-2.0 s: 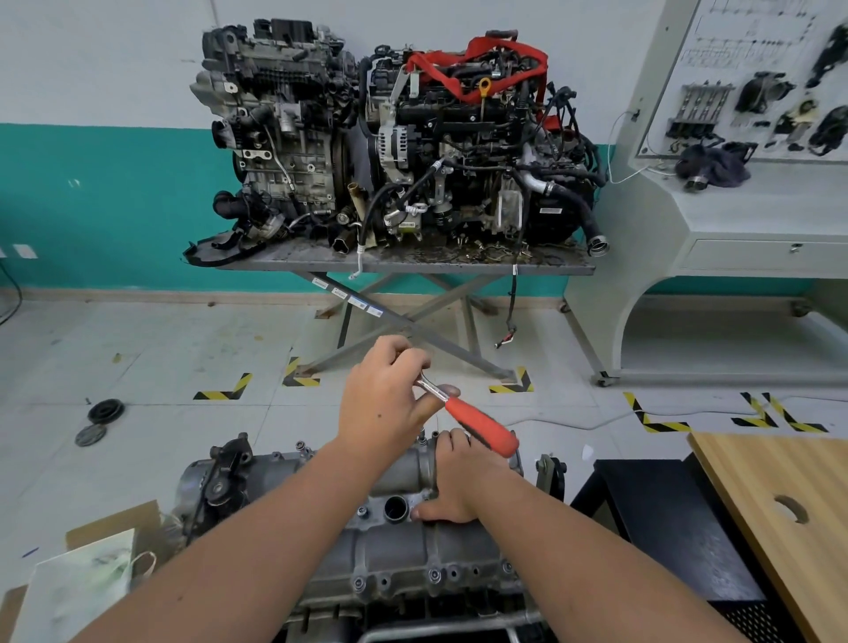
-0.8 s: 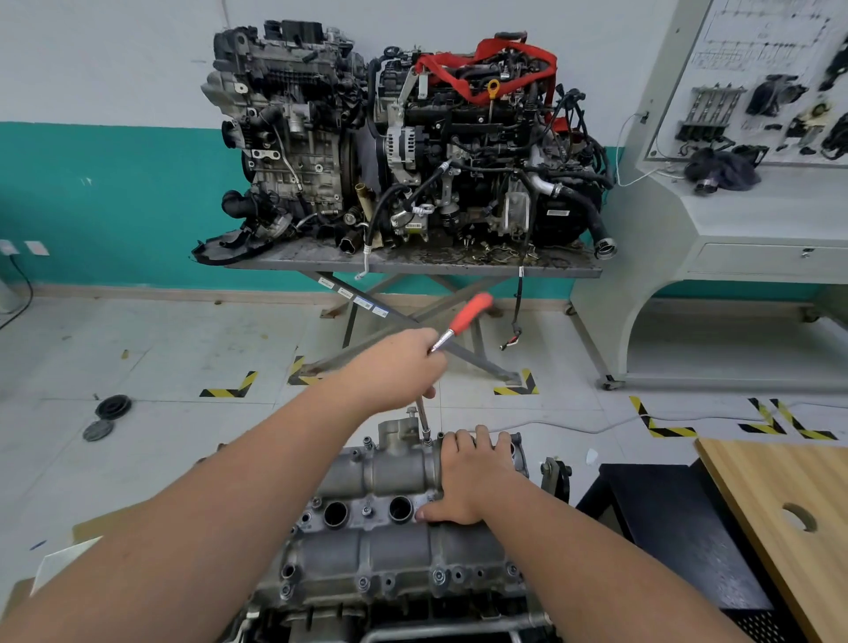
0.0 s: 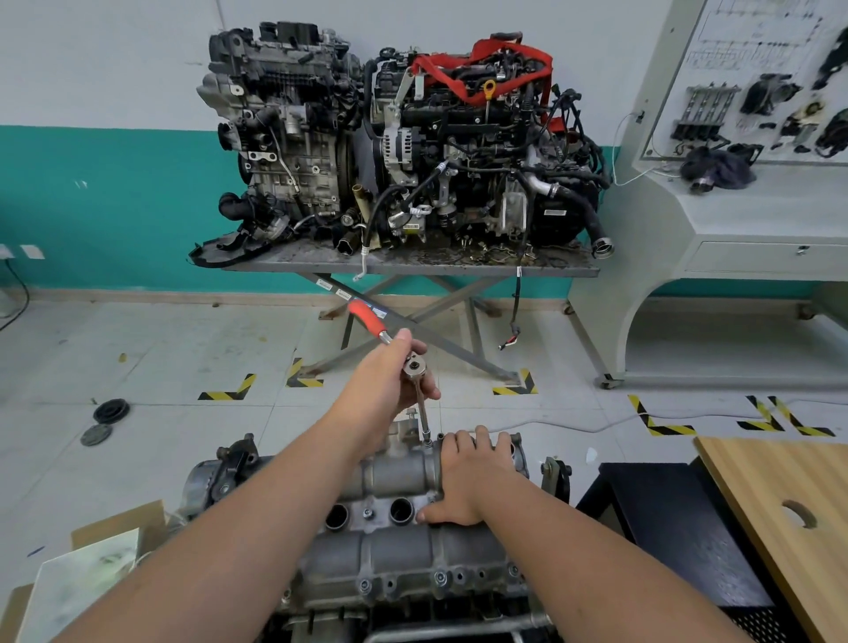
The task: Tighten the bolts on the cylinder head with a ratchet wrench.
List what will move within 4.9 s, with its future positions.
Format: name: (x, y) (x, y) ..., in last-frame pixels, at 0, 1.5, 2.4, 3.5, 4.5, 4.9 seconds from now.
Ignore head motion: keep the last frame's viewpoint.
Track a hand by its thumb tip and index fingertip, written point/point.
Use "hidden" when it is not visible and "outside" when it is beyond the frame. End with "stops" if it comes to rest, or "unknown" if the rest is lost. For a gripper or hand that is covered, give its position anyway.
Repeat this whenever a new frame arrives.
red-handled ratchet wrench with extension: (388, 339) (395, 337) (424, 334) (423, 327) (404, 245) (382, 307)
left hand: (403, 333)/(424, 354) (410, 334)/(421, 358) (438, 331)/(437, 358) (432, 322)/(428, 345) (419, 240)/(417, 260) (384, 322)/(400, 313)
right hand: (417, 510)/(452, 435) (417, 510)/(451, 432) (415, 428)/(425, 440) (423, 433)/(438, 440) (411, 373)/(423, 379) (388, 415)/(391, 421)

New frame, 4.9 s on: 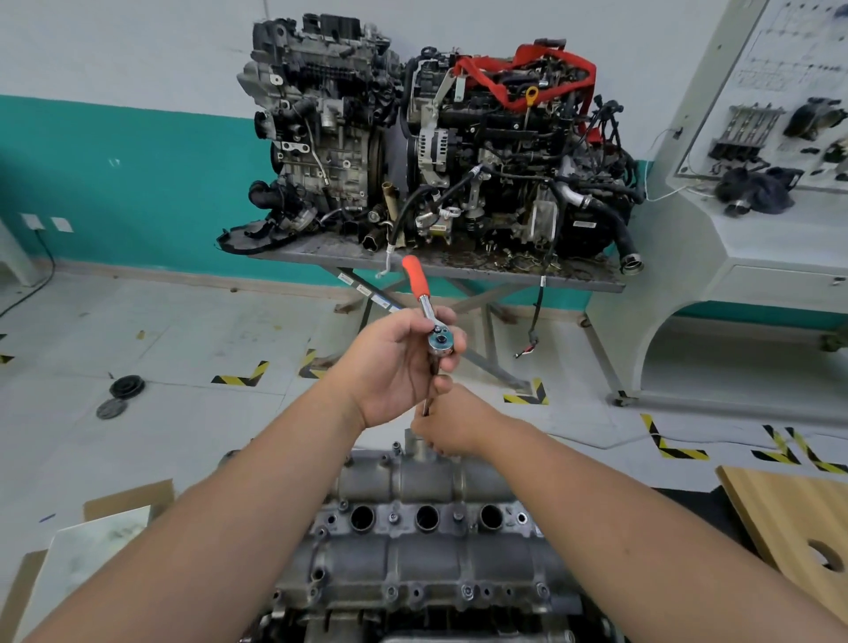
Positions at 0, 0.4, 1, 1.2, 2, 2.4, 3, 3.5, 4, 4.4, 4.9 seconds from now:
red-handled ratchet wrench with extension: (429, 313) (392, 332) (398, 323) (399, 327) (408, 320) (445, 365) (364, 335) (388, 332) (418, 349) (360, 391) (406, 333)
left hand: (436, 330)/(453, 322) (397, 353)/(402, 343) (400, 343)/(408, 338) (402, 348)/(408, 343) (416, 338)/(416, 341) (433, 363)/(412, 360) (378, 322)/(401, 345) (407, 342)/(408, 358) (411, 393)/(414, 382) (393, 421)/(400, 417) (387, 447)/(399, 434)
right hand: (422, 421)/(425, 427) (397, 437)/(403, 446) (397, 423)/(412, 441) (401, 431)/(410, 439) (392, 427)/(413, 440) (391, 428)/(402, 445) (422, 422)/(431, 404) (410, 357)/(397, 382) (390, 349)/(394, 343) (370, 384)/(355, 365) (371, 349)/(365, 350)

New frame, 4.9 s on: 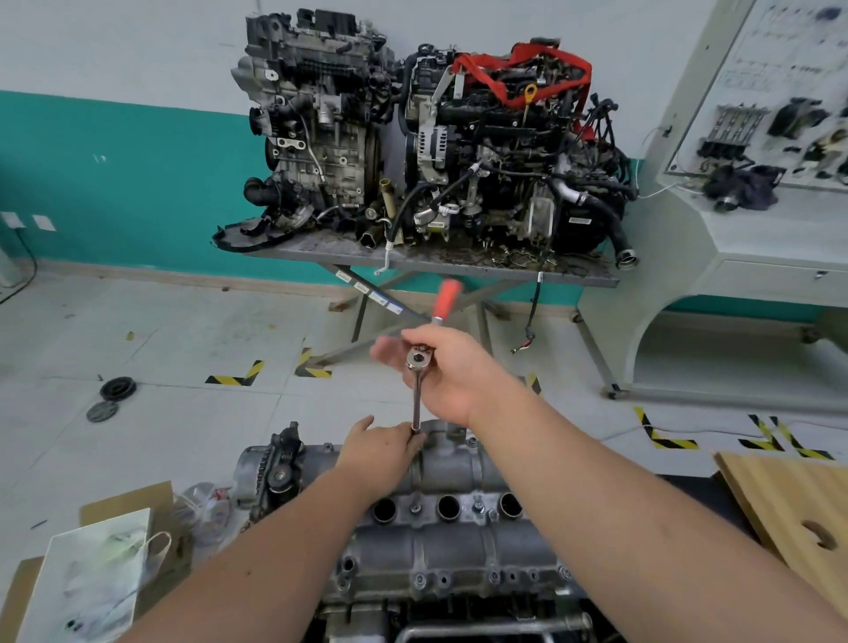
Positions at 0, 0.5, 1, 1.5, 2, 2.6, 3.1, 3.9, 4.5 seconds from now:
red-handled ratchet wrench with extension: (435, 325) (413, 384) (385, 330) (427, 375) (380, 363) (460, 347) (373, 362) (457, 362) (387, 369)
left hand: (404, 440)/(415, 427) (409, 443)/(408, 424) (413, 432)/(410, 441) (400, 444)/(405, 426) (400, 447)/(413, 433) (409, 432)/(404, 447) stops
right hand: (399, 341)/(395, 341) (410, 361)/(389, 342) (395, 330)/(401, 355) (399, 347)/(388, 321) (384, 362)/(379, 321) (419, 326)/(426, 330) (371, 365)/(383, 341) (414, 337)/(407, 315) (392, 368)/(384, 334)

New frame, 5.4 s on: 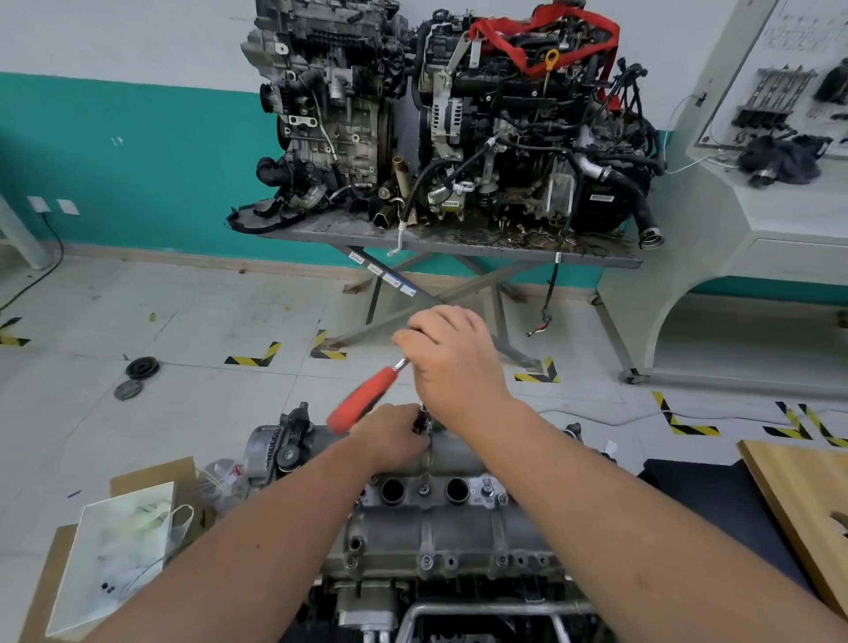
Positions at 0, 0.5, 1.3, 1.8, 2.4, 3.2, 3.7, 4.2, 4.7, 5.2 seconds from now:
red-handled ratchet wrench with extension: (400, 365) (405, 311) (405, 355) (409, 310) (446, 367) (386, 326) (486, 351) (419, 373) (391, 352) (478, 339)
right hand: (426, 348)/(405, 336) (409, 315)/(406, 335) (439, 352)/(425, 335) (401, 325)/(398, 332) (405, 333)/(404, 305) (393, 324)/(407, 349) (450, 315)/(438, 303) (428, 357)/(415, 330) (404, 345)/(397, 331) (428, 313)/(451, 323)

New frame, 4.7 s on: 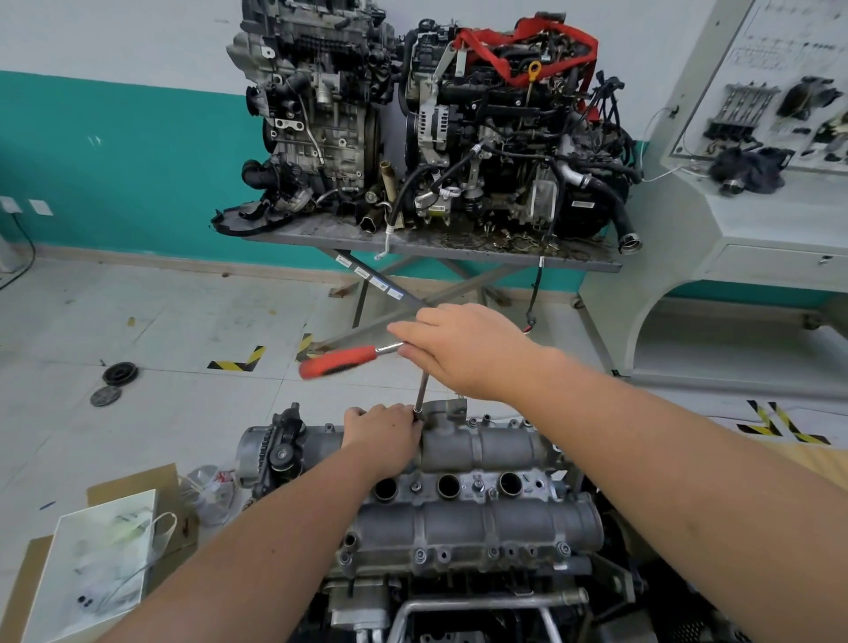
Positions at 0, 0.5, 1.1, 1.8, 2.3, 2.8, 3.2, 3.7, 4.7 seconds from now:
red-handled ratchet wrench with extension: (386, 350) (470, 336) (367, 347) (479, 334) (359, 347) (381, 314) (471, 332) (379, 370) (477, 330)
left hand: (414, 414)/(406, 423) (409, 413)/(404, 428) (412, 412)/(409, 420) (411, 413)/(406, 428) (400, 424)/(407, 426) (410, 411)/(405, 427) (413, 413)/(407, 427) (407, 416)/(407, 402) (412, 414)/(405, 429)
right hand: (398, 342)/(391, 330) (421, 312)/(443, 321) (375, 345)/(369, 311) (430, 309)/(447, 312) (365, 357)/(370, 313) (392, 316)/(398, 337) (426, 311)/(447, 319) (387, 365)/(384, 336) (432, 309)/(442, 316)

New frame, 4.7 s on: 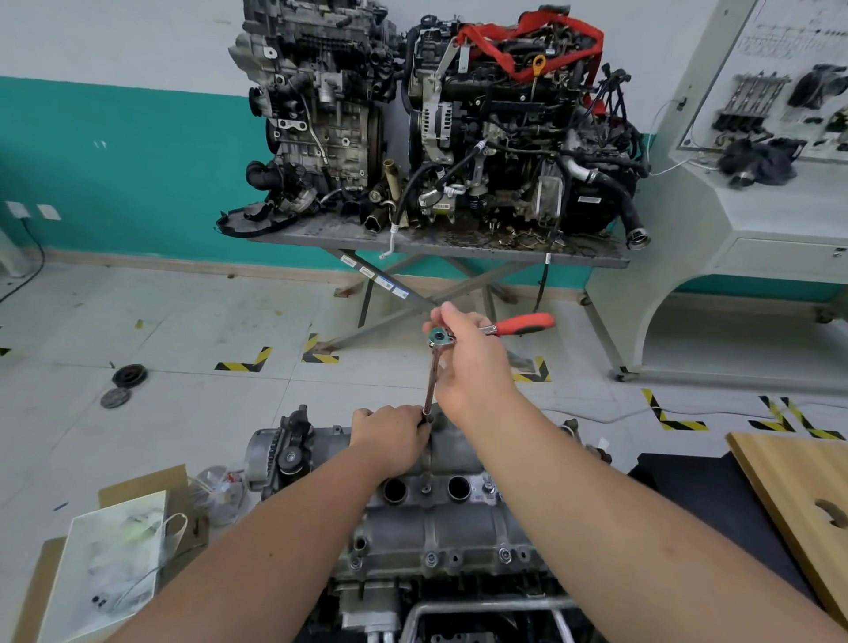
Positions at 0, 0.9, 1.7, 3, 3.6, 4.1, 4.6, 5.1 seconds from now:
red-handled ratchet wrench with extension: (486, 330) (383, 345) (442, 356) (470, 320) (425, 371) (416, 364) (390, 382) (374, 352)
left hand: (421, 415)/(414, 430) (419, 415)/(417, 429) (419, 425)/(415, 422) (421, 416)/(415, 421) (416, 432)/(415, 430) (423, 419)/(417, 420) (425, 415)/(416, 421) (401, 423)/(406, 435)
right hand: (441, 310)/(450, 317) (381, 345)/(384, 306) (419, 334)/(410, 319) (434, 328)/(449, 317) (426, 361)/(410, 352) (410, 363)/(409, 345) (368, 383)/(400, 378) (394, 348)/(399, 344)

